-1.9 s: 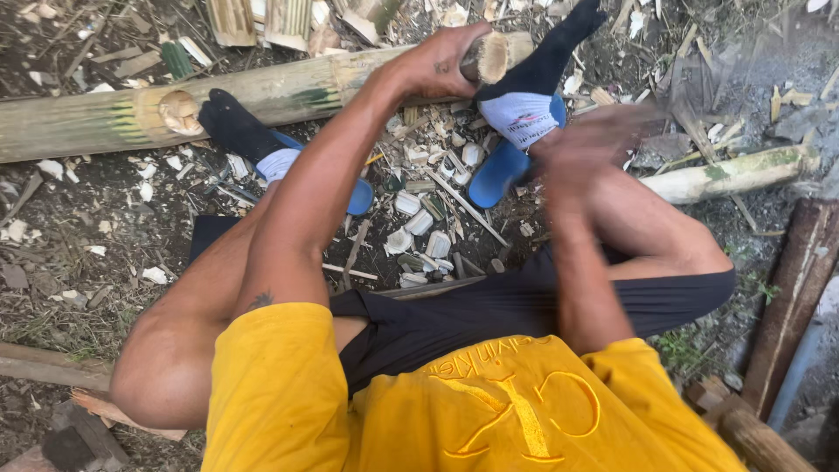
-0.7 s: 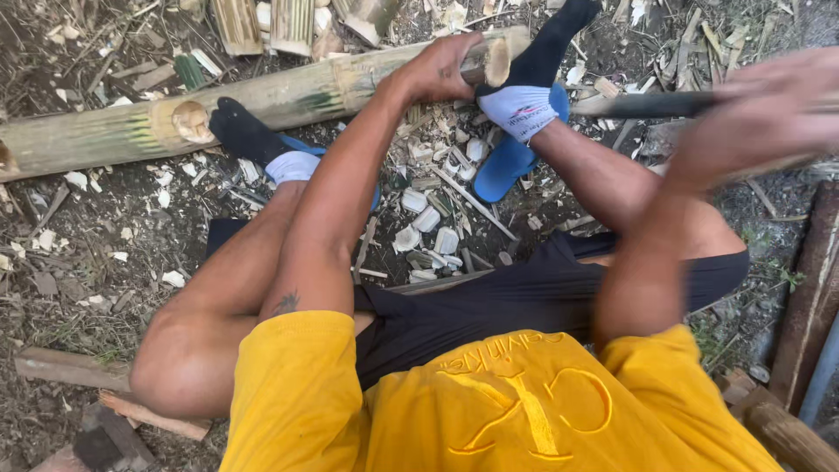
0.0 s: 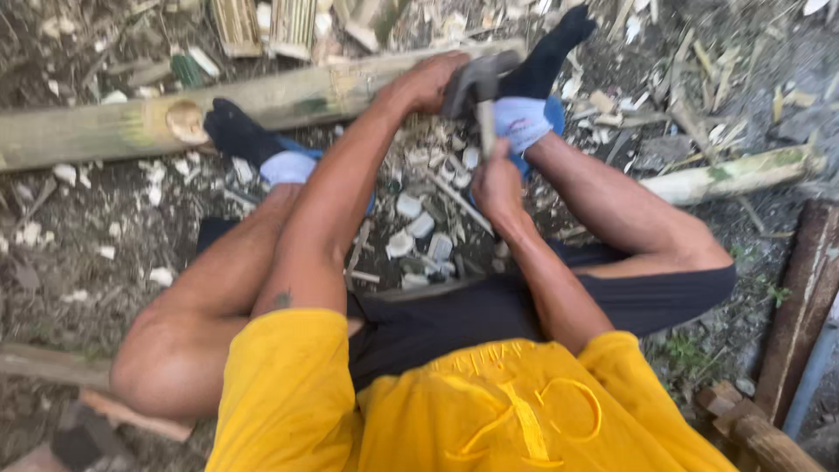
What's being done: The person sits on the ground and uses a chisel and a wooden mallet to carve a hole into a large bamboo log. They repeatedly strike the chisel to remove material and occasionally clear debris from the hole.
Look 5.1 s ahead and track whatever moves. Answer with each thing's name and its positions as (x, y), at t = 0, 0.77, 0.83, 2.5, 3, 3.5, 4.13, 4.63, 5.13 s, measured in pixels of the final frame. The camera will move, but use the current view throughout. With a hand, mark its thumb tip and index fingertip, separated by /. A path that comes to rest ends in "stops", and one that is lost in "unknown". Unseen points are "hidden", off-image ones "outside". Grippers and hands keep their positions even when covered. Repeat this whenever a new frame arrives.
claw hammer with wooden handle: (486, 125) (478, 150) (473, 150) (489, 119) hidden hidden (421, 3) outside outside
wooden-handled chisel: (459, 79) (375, 53) (367, 50) hidden hidden (380, 22) (370, 21) (382, 10) (400, 32)
right hand: (500, 139)/(512, 126) (471, 177)/(480, 173) (466, 176)/(474, 173) (472, 140)/(479, 139) unknown

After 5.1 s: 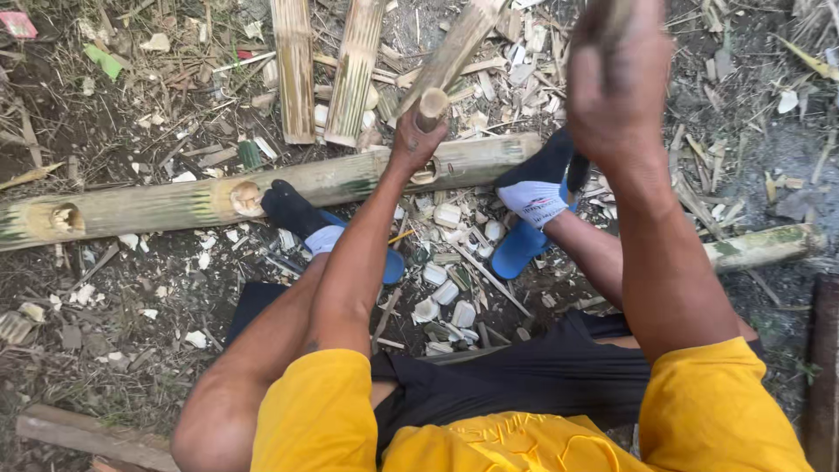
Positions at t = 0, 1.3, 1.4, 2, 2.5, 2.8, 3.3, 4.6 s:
claw hammer with wooden handle: (606, 52) (483, 195) (486, 193) (503, 174) (502, 175) (498, 173) (621, 86) (560, 109)
wooden-handled chisel: (429, 115) (432, 142) (436, 142) (441, 133) (455, 105) (409, 95) (415, 96) (424, 110)
left hand: (448, 118)/(431, 91) (441, 154)/(441, 138) (444, 157)/(446, 140) (458, 151)/(457, 132) (480, 117)/(467, 69) (433, 90)/(416, 65) (431, 106)/(419, 74) (437, 120)/(426, 88)
right hand: (587, 54)/(584, 46) (482, 216)/(485, 211) (482, 216)/(484, 211) (490, 208)/(494, 200) (487, 196)/(493, 191) (488, 194)/(491, 188) (589, 81)/(614, 42) (552, 52)/(550, 56)

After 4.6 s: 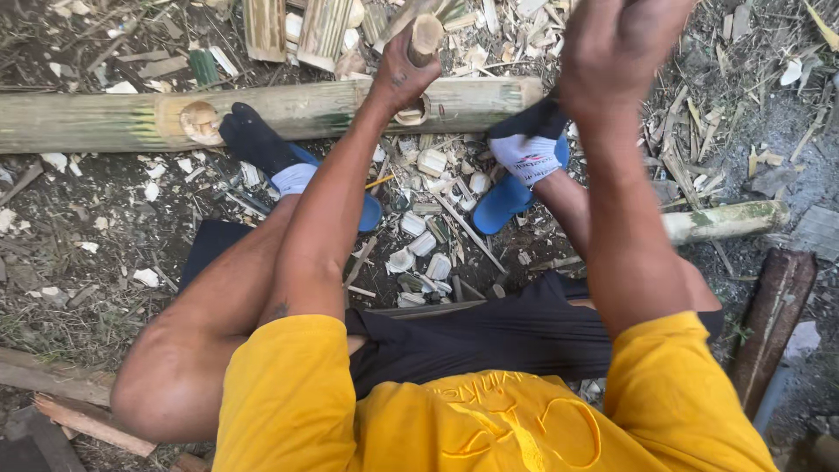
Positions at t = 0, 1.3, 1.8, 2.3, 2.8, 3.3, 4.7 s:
claw hammer with wooden handle: (590, 66) (514, 124) (464, 72) (446, 71) (527, 53) (599, 102) (477, 135)
wooden-handled chisel: (422, 46) (422, 55) (408, 56) (411, 66) (415, 52) (417, 59) (454, 62)
left hand: (435, 60)/(426, 19) (440, 65)/(422, 37) (428, 73)/(405, 43) (426, 76)/(404, 26) (438, 74)/(418, 31) (439, 76)/(422, 35) (458, 87)/(459, 48)
right hand: outside (494, 152)/(498, 146) (489, 107)/(492, 97) (478, 105)/(479, 83) (509, 88)/(517, 57) (623, 11)/(626, 5) (466, 163)/(468, 157)

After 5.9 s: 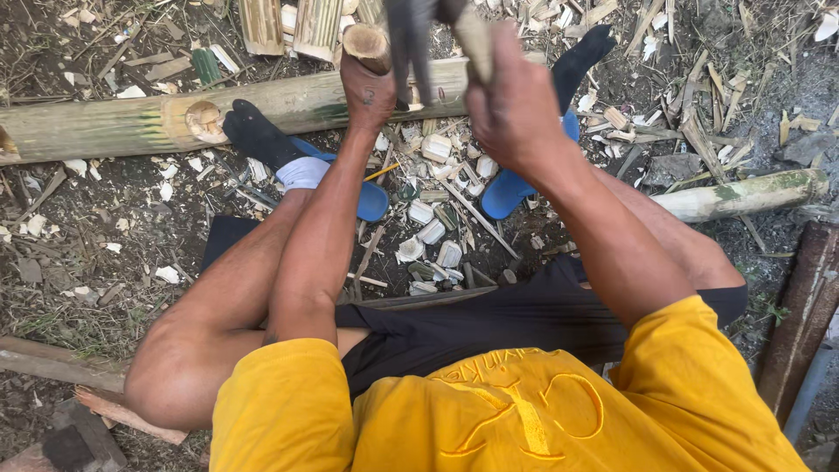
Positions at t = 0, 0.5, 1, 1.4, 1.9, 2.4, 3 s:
claw hammer with wooden handle: (465, 33) (378, 49) (363, 21) (411, 69) (421, 104) (484, 113) (505, 129)
wooden-handled chisel: (368, 52) (373, 81) (376, 86) (387, 76) (390, 102) (388, 95) (414, 47)
left hand: (406, 55)/(382, 29) (409, 79)/(390, 63) (410, 82)/(389, 64) (420, 86)/(400, 67) (420, 99)/(394, 73) (408, 99)/(377, 77) (427, 65)/(400, 33)
right hand: (476, 85)/(484, 45) (428, 96)/(434, 64) (429, 77)/(424, 41) (451, 98)/(450, 89) (453, 113)/(452, 103) (481, 142)/(485, 133) (493, 150)/(494, 146)

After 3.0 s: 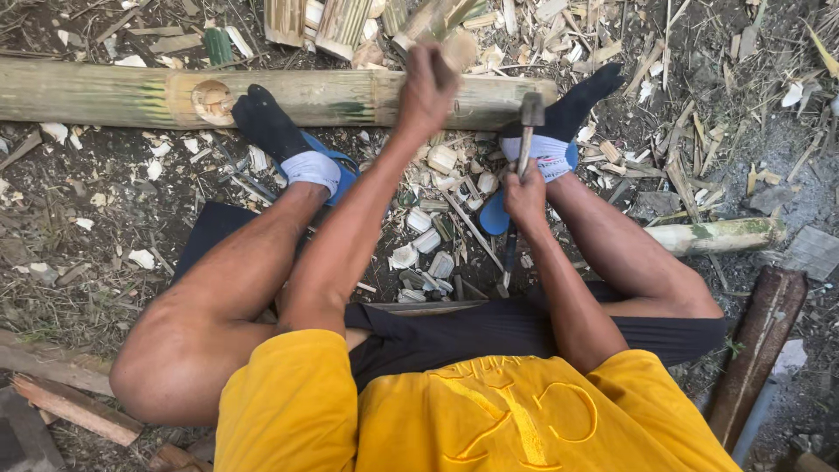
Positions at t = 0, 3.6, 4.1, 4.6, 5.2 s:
claw hammer with wooden handle: (524, 151) hidden (508, 138) (524, 155) (595, 104)
wooden-handled chisel: (450, 59) (465, 33) (386, 52) (423, 43) (430, 54)
left hand: (459, 79)/(437, 44) (484, 57)/(465, 26) (407, 40)/(363, 41) (451, 42)/(438, 24) (455, 58)/(443, 38)

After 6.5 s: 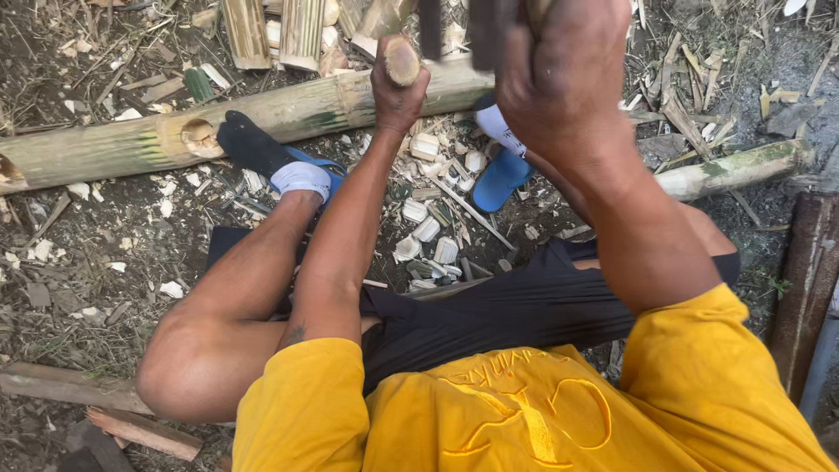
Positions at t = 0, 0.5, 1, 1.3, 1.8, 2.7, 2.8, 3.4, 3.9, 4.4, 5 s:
claw hammer with wooden handle: (518, 26) (448, 15) (434, 98) (479, 139) (487, 127) (428, 63) (434, 43) (440, 38) (448, 62) (442, 84) (440, 118)
wooden-handled chisel: (401, 66) (401, 64) (391, 87) (347, 73) (373, 75) (393, 83) (390, 79) (397, 90) (406, 91) (407, 79) (412, 108)
left hand: (423, 65)/(404, 43) (422, 70)/(410, 57) (411, 91)/(386, 69) (368, 67)/(328, 53) (393, 65)/(384, 49) (421, 82)/(407, 61) (416, 82)/(406, 63) (420, 91)/(409, 73) (427, 100)/(414, 77) (428, 113)/(416, 70) (433, 116)/(411, 68)
right hand: (507, 36)/(504, 16) (475, 71)/(476, 29) (458, 138)/(463, 120) (484, 165)/(486, 155) (487, 153)/(488, 148) (466, 100)/(463, 83) (468, 87)/(473, 56) (484, 82)/(488, 47) (489, 106)/(488, 88) (471, 127)/(473, 103) (462, 150)/(466, 131)

